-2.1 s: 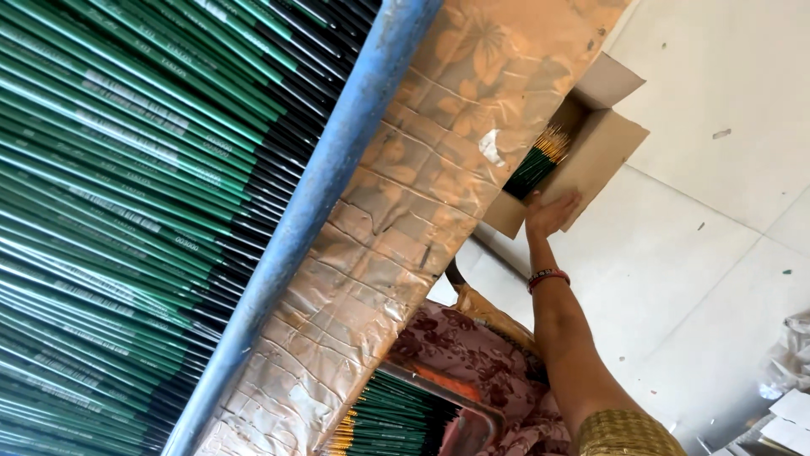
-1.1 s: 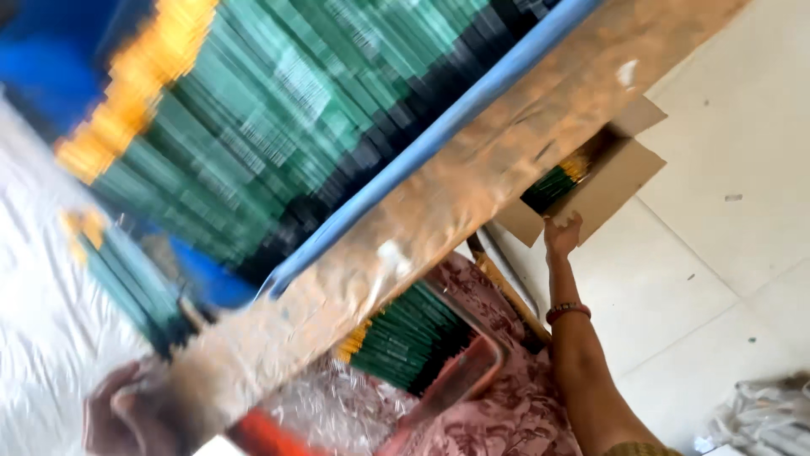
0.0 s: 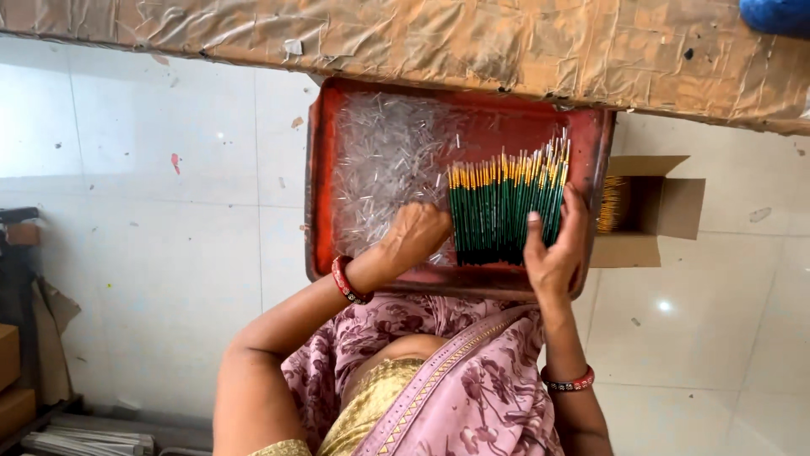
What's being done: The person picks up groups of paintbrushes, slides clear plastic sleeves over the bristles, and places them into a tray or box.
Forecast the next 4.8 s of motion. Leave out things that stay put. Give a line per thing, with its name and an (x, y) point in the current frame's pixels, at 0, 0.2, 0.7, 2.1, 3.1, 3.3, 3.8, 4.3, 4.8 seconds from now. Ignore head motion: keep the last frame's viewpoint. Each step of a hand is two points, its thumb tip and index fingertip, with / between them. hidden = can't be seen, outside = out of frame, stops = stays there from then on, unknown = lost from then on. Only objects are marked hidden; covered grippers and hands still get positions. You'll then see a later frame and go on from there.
bundle of green paintbrushes with clear sleeves: (506, 209) (505, 216) (510, 226) (521, 223) (553, 201) (541, 210) (541, 210) (587, 180) (566, 183)
left hand: (442, 228)/(432, 231) (459, 234)/(438, 232) (495, 239)/(464, 225) (519, 270)/(558, 194) (537, 223)/(550, 191) (530, 233)/(560, 185) (530, 260)/(568, 177) (617, 237)/(615, 130) (600, 223)/(606, 160)
right hand: (541, 211)/(572, 188) (512, 223)/(560, 192) (527, 223)/(559, 194) (500, 243)/(512, 190) (522, 215)/(527, 194) (517, 224)/(523, 197) (513, 218)/(530, 186) (581, 179)/(543, 156) (526, 180)/(508, 169)

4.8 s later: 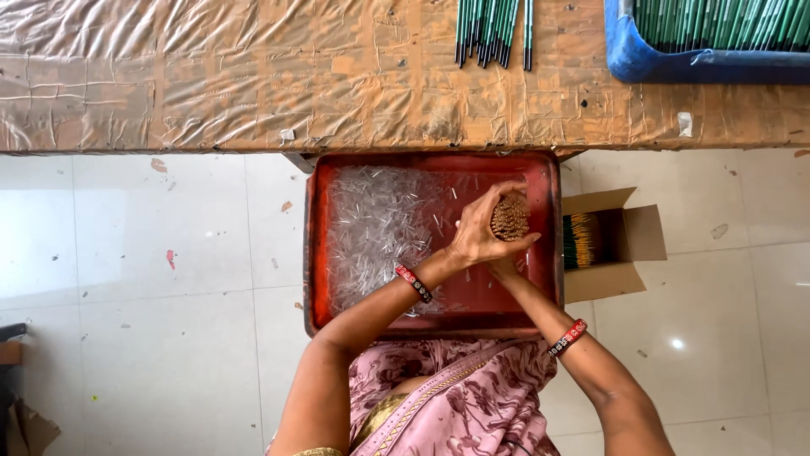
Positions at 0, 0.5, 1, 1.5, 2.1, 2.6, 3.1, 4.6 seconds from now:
bundle of green paintbrushes with clear sleeves: (509, 219) (501, 213) (463, 238) (482, 252) (552, 90) (522, 155) hidden (773, 158)
left hand: (535, 236)/(524, 186) (512, 231)/(508, 195) (483, 260)/(496, 208) (462, 294)/(516, 260) (405, 91)/(455, 70) (680, 174)/(711, 32) (652, 181)/(664, 80) (541, 142)/(542, 78)
right hand: (479, 226)/(460, 217) (464, 233)/(490, 213) (451, 309)/(438, 313) (419, 317)/(425, 311) (568, 32)/(599, 37) (490, 89)/(526, 47) (498, 69)/(553, 18) outside

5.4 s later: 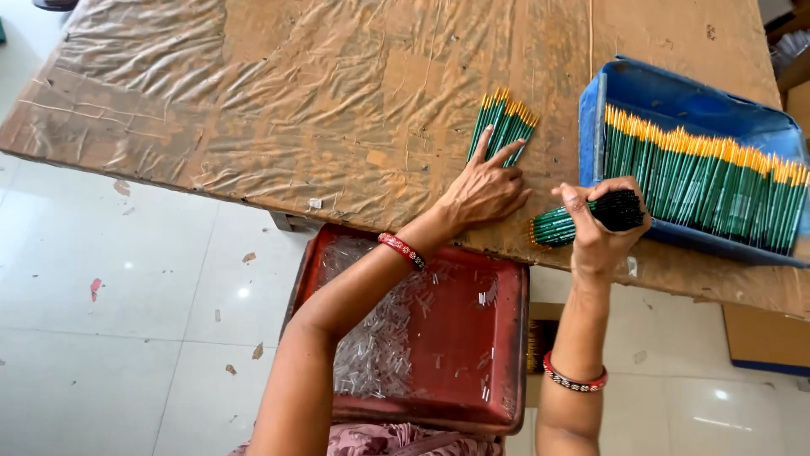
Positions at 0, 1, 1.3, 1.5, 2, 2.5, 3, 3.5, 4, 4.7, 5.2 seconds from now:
bundle of green paintbrushes with clear sleeves: (585, 219) (595, 201) (575, 200) (571, 202) (577, 214) (607, 208) (520, 284) (519, 216) (565, 180) stops
left hand: (528, 193)/(505, 190) (517, 188)/(498, 188) (517, 186)/(497, 191) (513, 183)/(498, 181) (513, 189)/(499, 190) (511, 179)/(520, 160) (484, 251)/(519, 268) (544, 200)/(542, 191) (588, 211)/(588, 150) (573, 165)/(567, 154) (567, 161)/(566, 152)
right hand: (564, 190)/(585, 199) (582, 188)/(605, 188) (559, 191)/(582, 189) (543, 189)/(567, 189) (545, 196)/(574, 191) (608, 205)/(634, 205) (482, 284)/(491, 292) (500, 301)/(550, 271) (515, 200)/(533, 179) (514, 194)/(537, 166) (513, 193)/(535, 169)

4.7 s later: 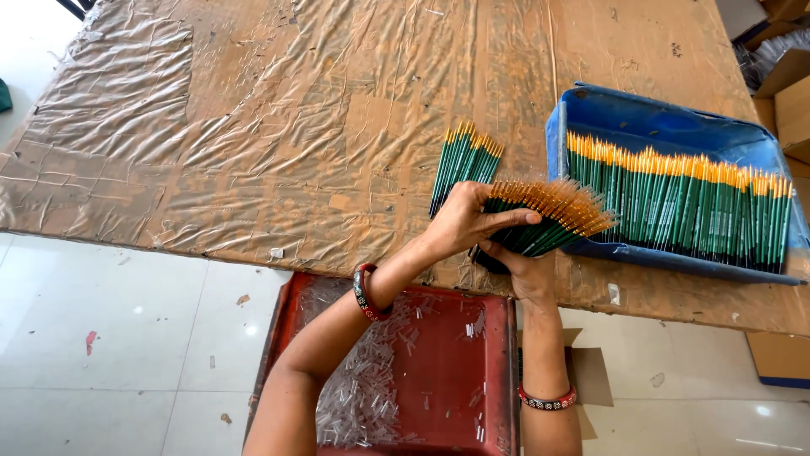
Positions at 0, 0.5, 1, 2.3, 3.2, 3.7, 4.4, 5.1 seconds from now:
bundle of green paintbrushes with clear sleeves: (532, 224) (530, 227) (528, 227) (521, 227) (521, 224) (521, 227) (661, 349) (517, 390)
left hand: (532, 220)/(529, 206) (527, 215)/(529, 204) (526, 217)/(517, 208) (519, 229)/(519, 208) (523, 239)/(519, 206) (522, 240)/(519, 208) (520, 302)/(561, 228) (466, 272)/(488, 242)
right hand: (485, 245)/(505, 215) (485, 244)/(503, 218) (484, 244)/(504, 215) (484, 248)/(503, 222) (489, 247)/(505, 221) (487, 248)/(503, 224) (553, 338)/(576, 321) (487, 383)/(492, 387)

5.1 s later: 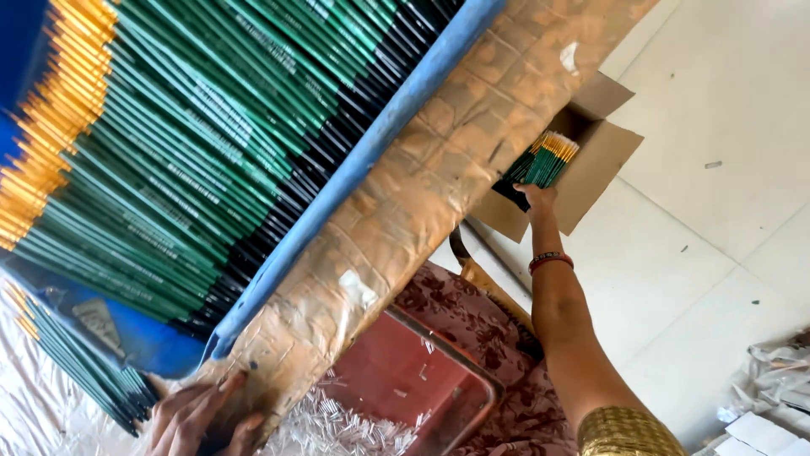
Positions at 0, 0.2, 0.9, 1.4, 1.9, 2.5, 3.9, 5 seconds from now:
bundle of green paintbrushes with clear sleeves: (540, 171) (542, 182) (466, 191) stops
bundle of green paintbrushes with bare bristles: hidden hidden hidden hidden outside outside outside (335, 424)
red plastic tray: (380, 399) (380, 399) (380, 399) (328, 371) (326, 379) (317, 397) (341, 405) (341, 405)
left hand: (261, 407)/(223, 384) (248, 427)/(229, 388) (243, 409)/(219, 401) (421, 423)/(417, 385) (412, 449)/(411, 409) outside/(411, 431) outside outside/(289, 438)
right hand: (517, 184)/(527, 177) (517, 193)/(524, 187) (460, 208)/(460, 199) (168, 219)/(156, 188) outside outside (153, 442)/(127, 433) (379, 426)/(366, 395)

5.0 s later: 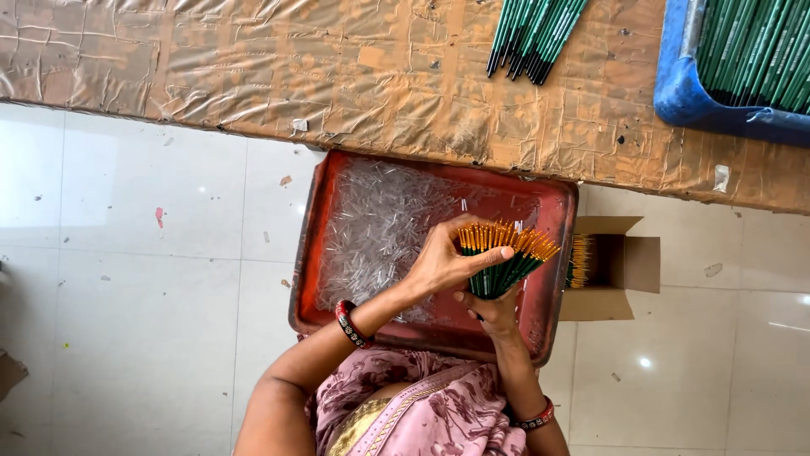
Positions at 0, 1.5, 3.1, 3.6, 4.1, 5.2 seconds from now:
bundle of green paintbrushes with bare bristles: (500, 263) (488, 268) (496, 261) (489, 268) (492, 272) (481, 283)
single green paintbrush: hidden hidden hidden hidden (443, 262) (457, 220)
left hand: (506, 253)/(496, 235) (488, 244)/(484, 239) unknown
right hand: (458, 296)/(473, 273) (445, 291)/(460, 280) (451, 284)/(464, 272) (448, 296)/(458, 278) (453, 297)/(463, 278) (439, 306)/(452, 286)

